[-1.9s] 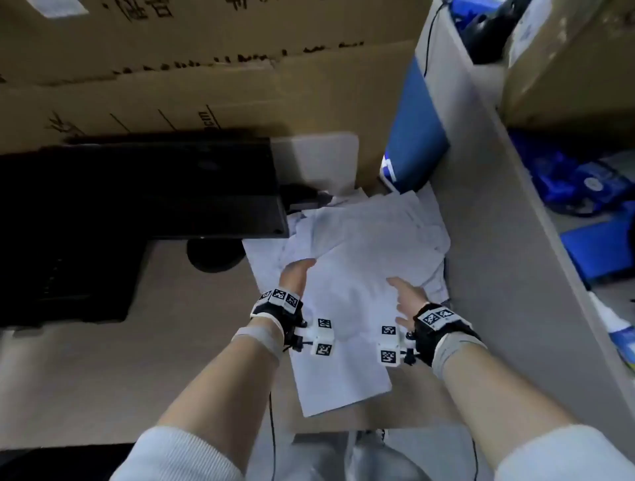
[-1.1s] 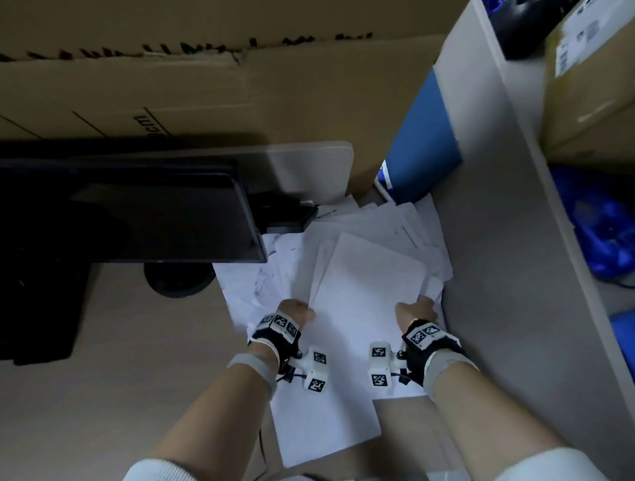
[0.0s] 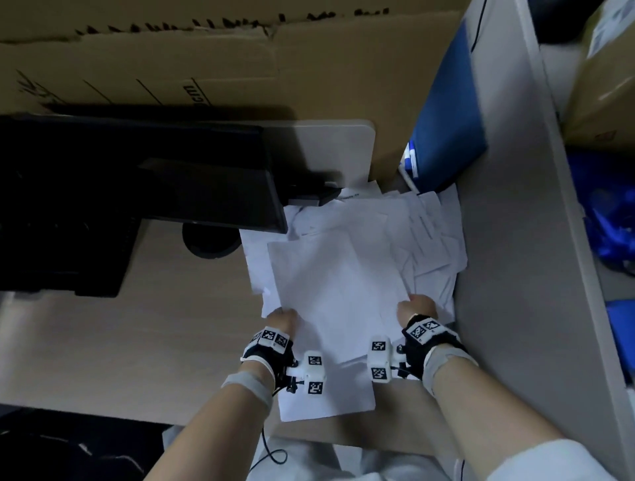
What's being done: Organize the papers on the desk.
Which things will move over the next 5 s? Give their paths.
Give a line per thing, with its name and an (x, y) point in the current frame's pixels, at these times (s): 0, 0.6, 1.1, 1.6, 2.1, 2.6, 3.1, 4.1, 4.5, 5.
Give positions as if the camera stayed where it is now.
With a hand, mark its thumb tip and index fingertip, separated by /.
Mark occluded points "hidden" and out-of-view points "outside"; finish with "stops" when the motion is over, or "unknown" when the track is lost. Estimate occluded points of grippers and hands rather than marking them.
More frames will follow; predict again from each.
stack of white paper sheets: (339, 296) (323, 295) (356, 314) (338, 295) (332, 283) (365, 306) (327, 301) (349, 301) (380, 310) (375, 286)
left hand: (293, 316)/(290, 319) (292, 294)/(278, 292) (323, 304)/(309, 303) (301, 288)/(294, 279) (304, 280)/(288, 269) (301, 290)/(296, 282) (291, 295)/(282, 305) (322, 287)/(316, 284) (319, 316)/(319, 323) (325, 303)/(328, 307)
right hand: (408, 308)/(410, 301) (347, 300)/(373, 301) (389, 329)/(395, 338) (354, 322)/(369, 314) (343, 290)/(377, 294) (398, 319)/(403, 318) (375, 298)/(372, 283) (374, 307)/(387, 308) (426, 329)/(441, 310) (415, 309)/(431, 294)

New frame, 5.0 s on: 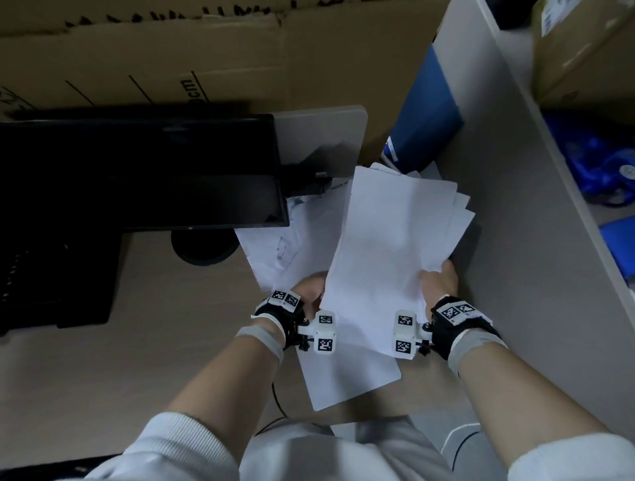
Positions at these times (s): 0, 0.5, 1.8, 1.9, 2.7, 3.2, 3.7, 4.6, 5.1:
stack of white paper sheets: (387, 260) (409, 299) (344, 286) (346, 289) (374, 288) (351, 287) (371, 259) (391, 277) (364, 279)
left hand: (346, 283)/(348, 287) (358, 276)/(352, 267) (326, 282)/(316, 279) (333, 279)/(322, 279) (344, 272)/(334, 281) (325, 280)/(306, 268) (346, 256)/(331, 254) (319, 284)/(311, 273) unknown
right hand: (426, 276)/(435, 260) (451, 298)/(457, 287) (359, 277)/(379, 271) (358, 280)/(385, 270) (396, 280)/(420, 284) (371, 287)/(388, 295) (387, 260)/(400, 255) (424, 274)/(435, 275) (378, 292)/(387, 303)

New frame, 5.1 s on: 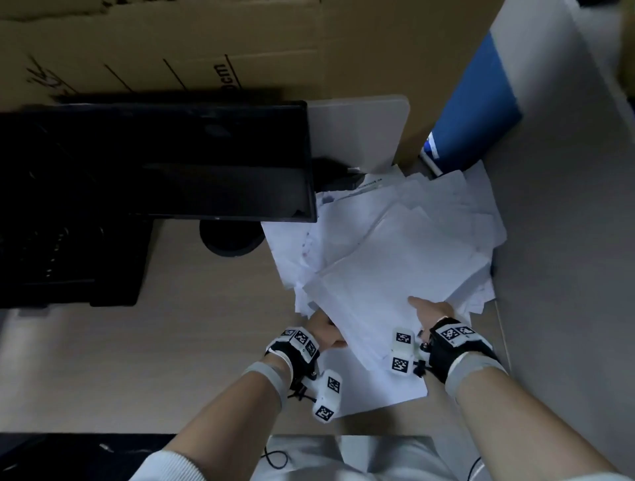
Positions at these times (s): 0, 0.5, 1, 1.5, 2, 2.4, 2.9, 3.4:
stack of white paper sheets: (395, 283) (398, 303) (394, 300) (375, 272) (409, 266) (386, 279) (377, 277) (383, 285)
right hand: (410, 298)/(419, 311) (434, 313)/(444, 308) (437, 301)/(440, 282) (404, 252)/(419, 240) (425, 256)/(444, 258) (403, 258)/(428, 268) (428, 283)/(423, 290) (414, 277)/(422, 281)

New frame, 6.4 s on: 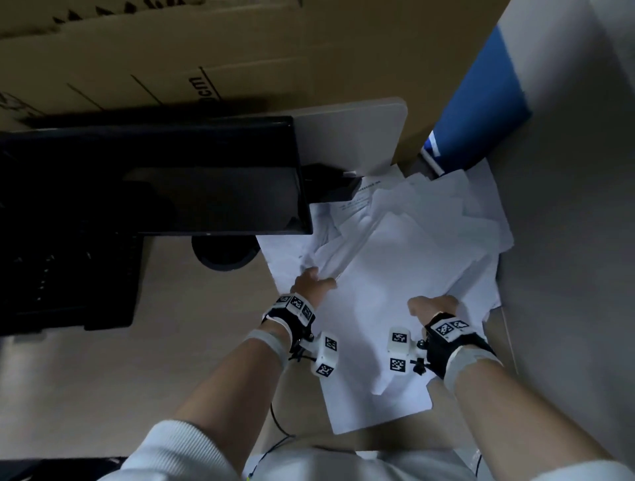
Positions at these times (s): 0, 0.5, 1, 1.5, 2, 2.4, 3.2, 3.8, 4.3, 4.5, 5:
stack of white paper sheets: (382, 298) (376, 291) (360, 318) (399, 327) (385, 338) (384, 309) (414, 333) (388, 335) (384, 358) (387, 371) (410, 357)
left hand: (340, 282)/(326, 284) (339, 279)/(318, 271) (331, 298)/(311, 306) (366, 301)/(356, 308) (347, 310)/(326, 310) (342, 282)/(321, 282) (398, 304)/(378, 289) (357, 315)/(332, 328) (350, 351)/(341, 354) (354, 359)/(344, 357) (340, 344)/(334, 340)
right hand: (417, 305)/(432, 304) (404, 300)/(405, 290) (391, 307)/(384, 294) (421, 307)/(426, 303) (409, 324)/(411, 317) (414, 300)/(411, 295) (432, 336)/(448, 337) (414, 303)/(413, 298) (408, 348)/(436, 323) (402, 366)/(424, 345) (450, 349)/(454, 348)

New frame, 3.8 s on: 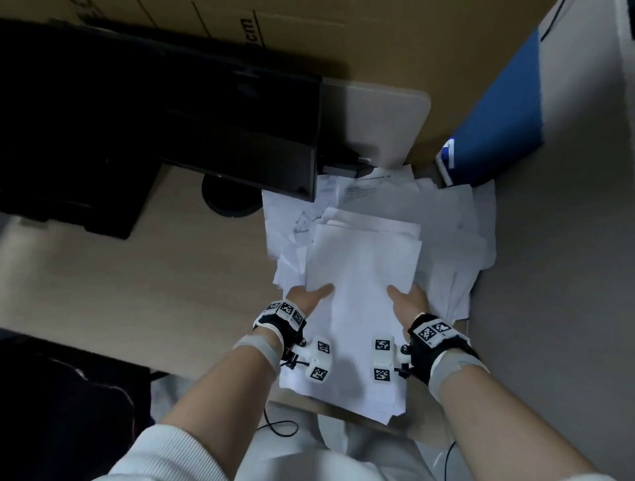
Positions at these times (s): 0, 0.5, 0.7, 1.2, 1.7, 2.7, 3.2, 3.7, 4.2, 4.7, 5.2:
stack of white paper sheets: (357, 309) (348, 330) (347, 342) (371, 335) (364, 314) (359, 289) (352, 280) (399, 239) (381, 270) (395, 243) (400, 239)
left hand: (335, 282)/(309, 291) (319, 312)/(310, 315) (320, 322)/(312, 320) (311, 302)/(308, 299) (288, 318)/(295, 341) (338, 248)/(313, 234) (327, 260)/(318, 253) (357, 242)/(358, 232) (340, 258)/(336, 251) (381, 156)/(349, 163) (391, 149)/(358, 148)
right hand: (390, 287)/(391, 285) (371, 326)/(405, 314) (361, 340)/(388, 331) (409, 338)/(413, 341) (393, 329)/(402, 330) (377, 300)/(383, 313) (363, 284)/(388, 295) (414, 269)/(423, 269) (404, 278)/(423, 268) (416, 266)/(421, 258) (416, 256)/(428, 251)

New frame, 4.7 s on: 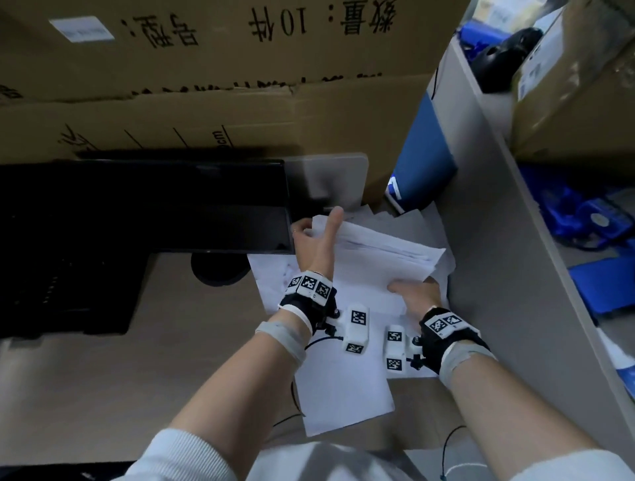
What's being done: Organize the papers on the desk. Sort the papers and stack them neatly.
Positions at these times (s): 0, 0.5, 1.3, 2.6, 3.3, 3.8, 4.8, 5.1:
stack of white paper sheets: (369, 273) (372, 269) (364, 283) (354, 291) (333, 262) (321, 272) (143, 330) (35, 365)
left hand: (339, 211)/(316, 221) (344, 205)/(320, 209) (326, 231)/(310, 239) (322, 288)/(323, 276) (304, 245)/(297, 240) (298, 268)/(290, 270) (109, 375)/(68, 342) (47, 352)/(76, 355)
right hand: (391, 287)/(393, 279) (388, 279)/(396, 272) (396, 302)/(395, 295) (402, 243)/(395, 247) (359, 253)/(363, 245) (341, 273)/(346, 270) (181, 327)/(189, 328) (54, 390)/(55, 345)

